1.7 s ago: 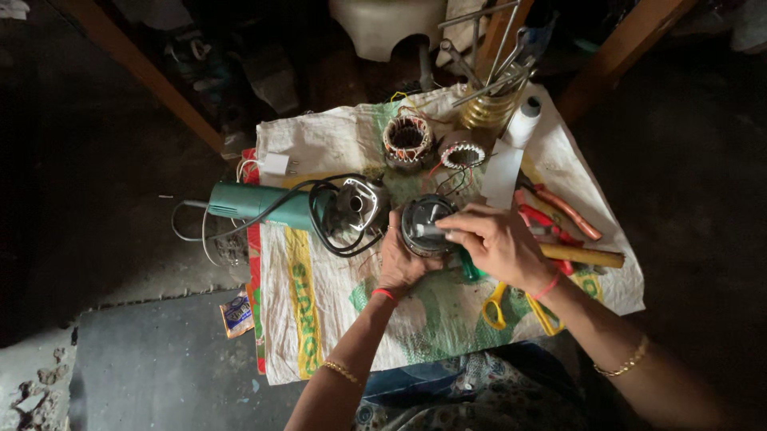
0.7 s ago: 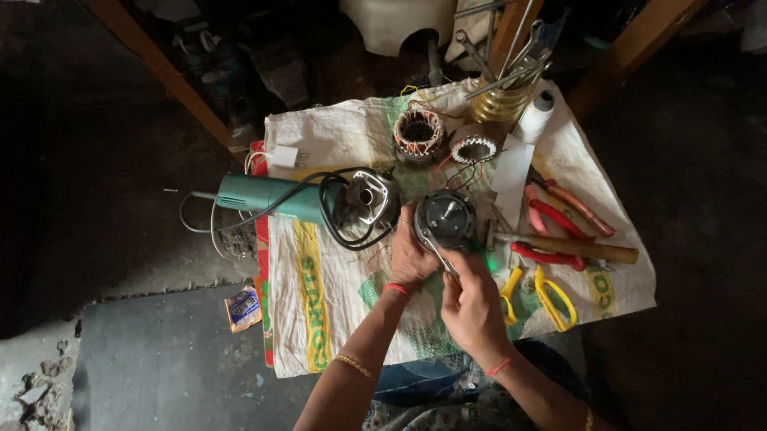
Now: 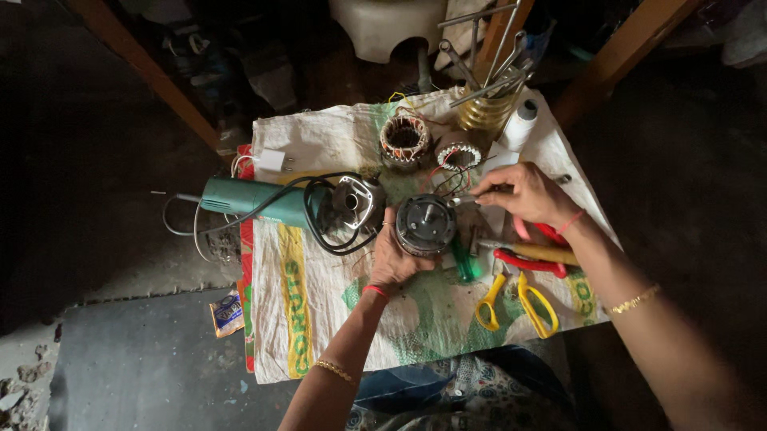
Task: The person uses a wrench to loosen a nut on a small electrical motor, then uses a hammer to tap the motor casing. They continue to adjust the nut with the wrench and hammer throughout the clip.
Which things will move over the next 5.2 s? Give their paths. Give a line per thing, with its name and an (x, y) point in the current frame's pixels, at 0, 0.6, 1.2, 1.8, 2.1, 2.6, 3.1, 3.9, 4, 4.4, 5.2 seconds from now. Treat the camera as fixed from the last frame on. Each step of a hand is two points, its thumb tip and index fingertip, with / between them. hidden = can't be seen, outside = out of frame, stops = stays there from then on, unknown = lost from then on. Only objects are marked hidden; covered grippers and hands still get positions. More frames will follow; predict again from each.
silver combination wrench: (512, 189) (499, 228) (477, 235) (470, 214) (470, 205) (445, 279) (524, 202) (503, 170) (515, 183) (509, 214) hidden
left hand: (440, 259)/(412, 208) (441, 253)/(415, 205) (440, 257)/(414, 202) (443, 258)/(415, 202) (443, 258)/(416, 203) (438, 239)/(410, 199) (442, 256)/(413, 203) stops
right hand: (482, 204)/(478, 198) (483, 226)/(476, 222) (446, 239)/(440, 228) (440, 227)/(432, 220) (441, 224)/(435, 218) (434, 272)/(430, 240) (484, 202)/(485, 197) (478, 197)/(478, 193) (477, 202)/(484, 202) (494, 205)/(496, 207) (464, 201)/(460, 198)

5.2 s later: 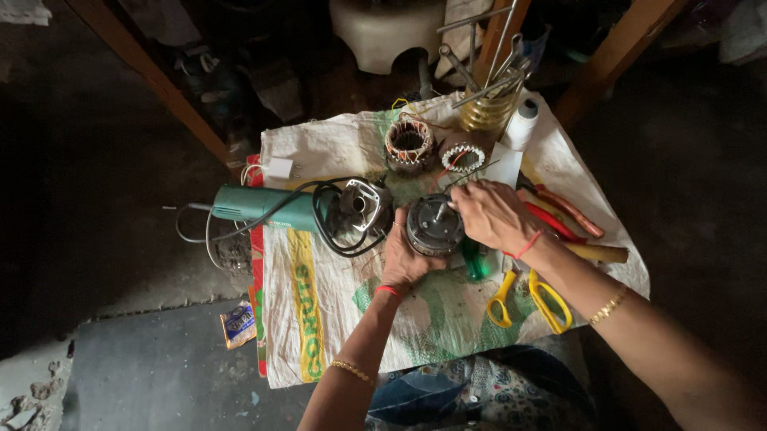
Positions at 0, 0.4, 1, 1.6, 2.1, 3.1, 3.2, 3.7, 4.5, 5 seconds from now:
left hand: (448, 262)/(419, 205) (449, 260)/(421, 204) (450, 260)/(421, 204) (447, 259)/(420, 205) (450, 256)/(422, 210) (436, 239)/(429, 215) stops
right hand: (469, 202)/(464, 200) (460, 204)/(466, 199) (457, 200)/(464, 204) (465, 199)/(466, 200) (424, 238)/(425, 228) (402, 243)/(415, 218) (403, 239)/(414, 219) (405, 237)/(416, 223) (408, 230)/(418, 225) (411, 234)/(417, 226)

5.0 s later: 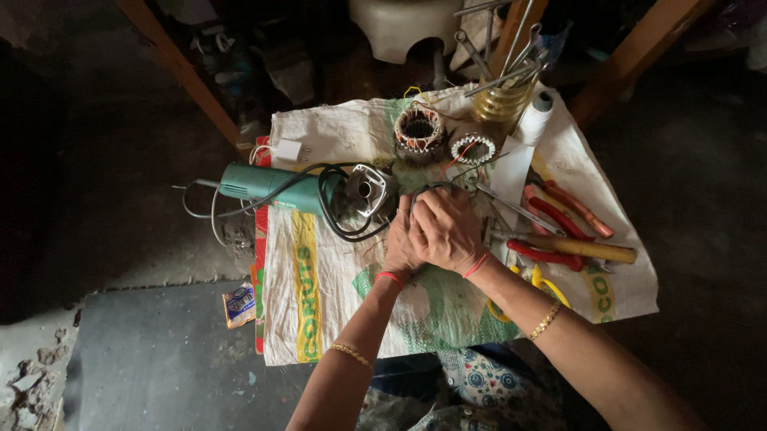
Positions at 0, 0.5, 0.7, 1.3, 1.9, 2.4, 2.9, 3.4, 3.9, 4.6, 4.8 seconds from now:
silver combination wrench: (515, 207) (515, 207) (515, 207) (529, 193) (527, 170) (527, 190) (522, 202) (477, 207) (476, 194) (469, 245) (537, 176)
left hand: (439, 227)/(430, 198) (444, 226)/(425, 200) (448, 244)/(424, 196) (448, 241)/(423, 198) (448, 246)/(423, 194) (448, 241)/(419, 192) (448, 240)/(422, 197) (451, 239)/(422, 196) (455, 242)/(423, 197) (452, 236)/(419, 199) (451, 244)/(419, 198)
right hand: (413, 218)/(419, 211) (415, 222)/(427, 209) (501, 189)/(510, 180) (510, 185)/(510, 180) (494, 184)/(490, 180) (482, 189)/(490, 193) (484, 193)/(485, 193) (442, 207)/(442, 202) (453, 208)/(441, 204) (458, 232)/(447, 215) (497, 168)/(493, 162)

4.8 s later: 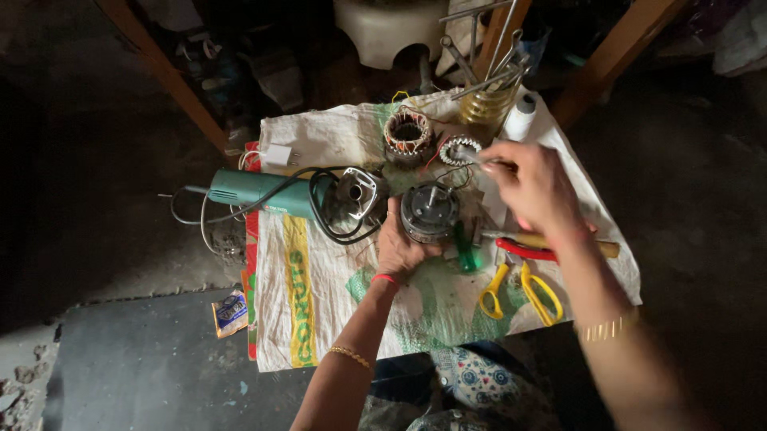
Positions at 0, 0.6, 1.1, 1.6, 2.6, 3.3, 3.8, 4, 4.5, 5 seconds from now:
silver combination wrench: (527, 175) (495, 155) (492, 213) (480, 205) (470, 195) (484, 243) (507, 165) (496, 157) (509, 175) (495, 205)
left hand: (444, 246)/(411, 202) (445, 243)/(417, 196) (450, 243)/(414, 199) (451, 242)/(418, 202) (447, 242)/(415, 199) (445, 236)/(408, 204) (448, 240)/(418, 202) (449, 243)/(419, 202) (442, 236)/(421, 187) (438, 247)/(415, 190)
right hand: (486, 170)/(482, 164) (471, 181)/(470, 177) (468, 196)/(474, 197) (445, 205)/(444, 202) (439, 210)/(429, 205) (472, 232)/(457, 211) (478, 184)/(468, 176) (471, 181)/(461, 177) (479, 186)/(473, 181) (465, 194)/(464, 190)

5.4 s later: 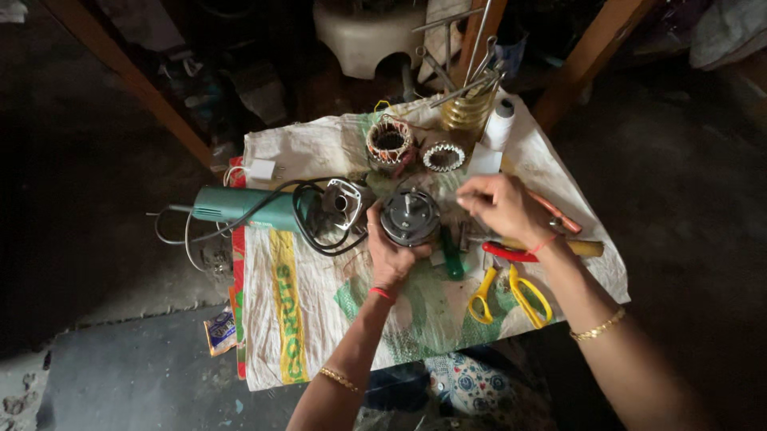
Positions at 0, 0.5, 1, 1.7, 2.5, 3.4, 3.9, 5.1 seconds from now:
silver combination wrench: (503, 208) (471, 210) (461, 191) (467, 210) (482, 210) (452, 190) (457, 265) (464, 166)
left hand: (430, 248)/(388, 200) (436, 233)/(377, 202) (441, 238)/(382, 205) (436, 239)/(381, 204) (440, 238)/(385, 204) (438, 237)/(384, 204) (438, 240)/(380, 205) (427, 241)/(381, 203)
right hand: (460, 202)/(455, 197) (439, 225)/(429, 218) (438, 219)/(435, 213) (440, 228)/(449, 227) (450, 217)/(449, 215) (435, 222)/(428, 215) (440, 245)/(439, 244) (430, 180)/(440, 174)

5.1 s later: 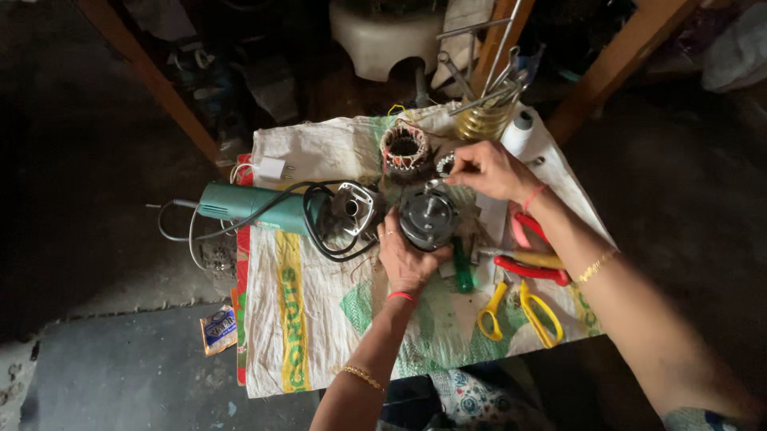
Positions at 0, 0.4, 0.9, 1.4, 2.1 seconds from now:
silver combination wrench: (485, 171) (479, 157) (479, 166) (491, 196) (497, 207)
right hand: (449, 183)/(459, 178) (449, 183)/(453, 174) (445, 186)/(456, 179) (444, 193)/(462, 193) (462, 228)/(466, 222)

